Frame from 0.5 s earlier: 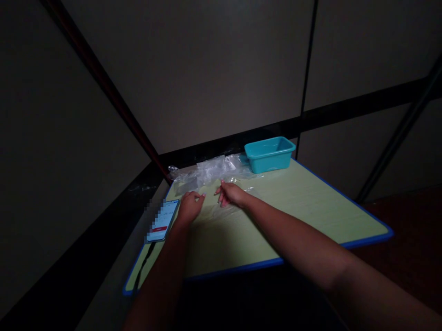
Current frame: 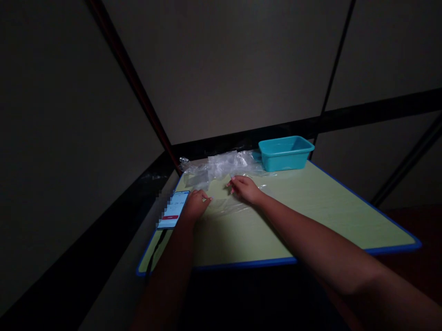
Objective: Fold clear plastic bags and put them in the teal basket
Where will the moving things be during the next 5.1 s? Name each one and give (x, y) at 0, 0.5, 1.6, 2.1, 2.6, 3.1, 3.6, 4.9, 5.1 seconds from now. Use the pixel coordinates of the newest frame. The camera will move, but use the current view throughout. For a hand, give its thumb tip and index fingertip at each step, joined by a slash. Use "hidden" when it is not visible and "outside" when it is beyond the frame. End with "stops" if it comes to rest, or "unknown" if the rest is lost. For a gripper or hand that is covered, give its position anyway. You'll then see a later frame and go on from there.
left hand: (210, 198)/(207, 199) (215, 202)/(213, 200) (217, 199)/(216, 198) (213, 200)/(216, 200) (211, 203)/(215, 201) (212, 204)/(215, 203) (212, 206)/(214, 205) (209, 208)/(212, 208) (209, 208)/(212, 208)
right hand: (230, 176)/(228, 186) (229, 178)/(226, 189) (228, 179)/(226, 191) (229, 178)/(226, 191) (230, 175)/(225, 191) (236, 170)/(226, 188) (225, 185)/(218, 196) (221, 197)/(215, 202) (220, 203)/(216, 204)

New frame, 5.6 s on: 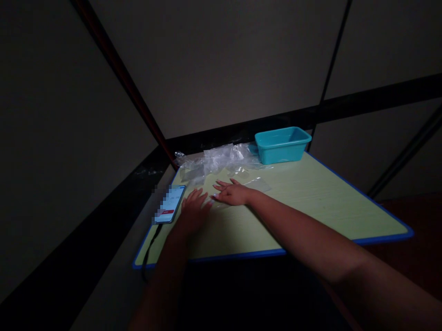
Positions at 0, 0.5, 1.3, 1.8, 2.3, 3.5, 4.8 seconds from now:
left hand: (209, 202)/(209, 195) (218, 207)/(213, 198) (218, 207)/(211, 198) (215, 205)/(205, 194) (226, 195)/(217, 189) (222, 201)/(216, 193) (223, 202)/(217, 193)
right hand: (215, 198)/(212, 200) (215, 192)/(210, 195) (221, 201)/(218, 192) (220, 199)/(218, 188) (224, 201)/(217, 188) (222, 199)/(217, 187) (225, 197)/(218, 185)

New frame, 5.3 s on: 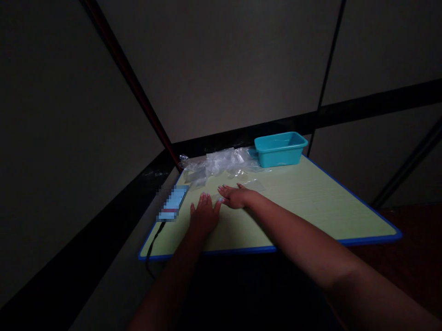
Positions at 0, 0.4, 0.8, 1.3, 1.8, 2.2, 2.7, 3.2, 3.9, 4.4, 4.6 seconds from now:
left hand: (219, 201)/(210, 195) (217, 201)/(208, 191) (221, 201)/(216, 193) (215, 200)/(207, 195) (222, 200)/(219, 191) (217, 201)/(208, 196) (220, 201)/(210, 191) (227, 203)/(222, 192) (224, 202)/(219, 191) (221, 202)/(215, 194) (219, 202)/(209, 196)

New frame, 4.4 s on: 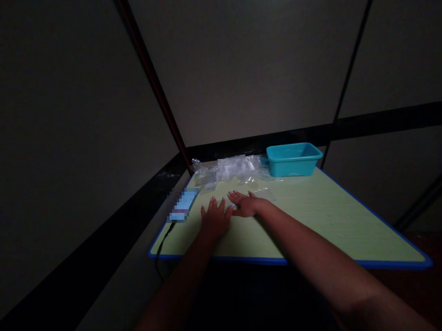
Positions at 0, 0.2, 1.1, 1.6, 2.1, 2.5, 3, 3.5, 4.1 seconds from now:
right hand: (229, 214)/(227, 195) (228, 214)/(227, 195) (231, 214)/(226, 196) (228, 214)/(226, 195) (228, 213)/(226, 195) (229, 210)/(227, 193) (230, 208)/(227, 190) (236, 195)/(235, 185) (235, 191)/(230, 179)

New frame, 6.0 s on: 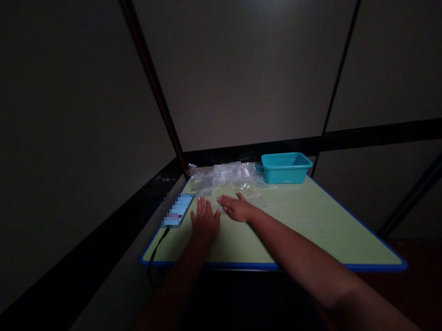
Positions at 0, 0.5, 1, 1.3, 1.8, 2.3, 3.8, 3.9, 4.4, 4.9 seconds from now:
left hand: (217, 210)/(208, 200) (220, 211)/(213, 199) (223, 212)/(218, 205) (223, 212)/(218, 205) (222, 211)/(218, 206) (223, 211)/(218, 201) (225, 213)/(221, 204) (225, 213)/(222, 204) (221, 211)/(209, 205) (231, 215)/(224, 201)
right hand: (225, 210)/(216, 200) (225, 210)/(216, 202) (227, 211)/(215, 203) (227, 208)/(220, 198) (222, 215)/(218, 203) (221, 217)/(216, 202) (222, 220)/(217, 202) stops

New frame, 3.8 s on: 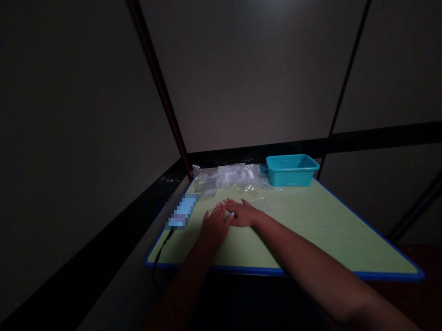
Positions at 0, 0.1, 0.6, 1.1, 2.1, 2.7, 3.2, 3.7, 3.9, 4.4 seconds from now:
left hand: (229, 215)/(225, 205) (229, 216)/(226, 206) (225, 212)/(212, 206) (235, 218)/(228, 203) (232, 216)/(224, 203) (230, 216)/(221, 208) (227, 214)/(217, 204) (228, 213)/(221, 203) (229, 214)/(223, 205) (228, 215)/(214, 208)

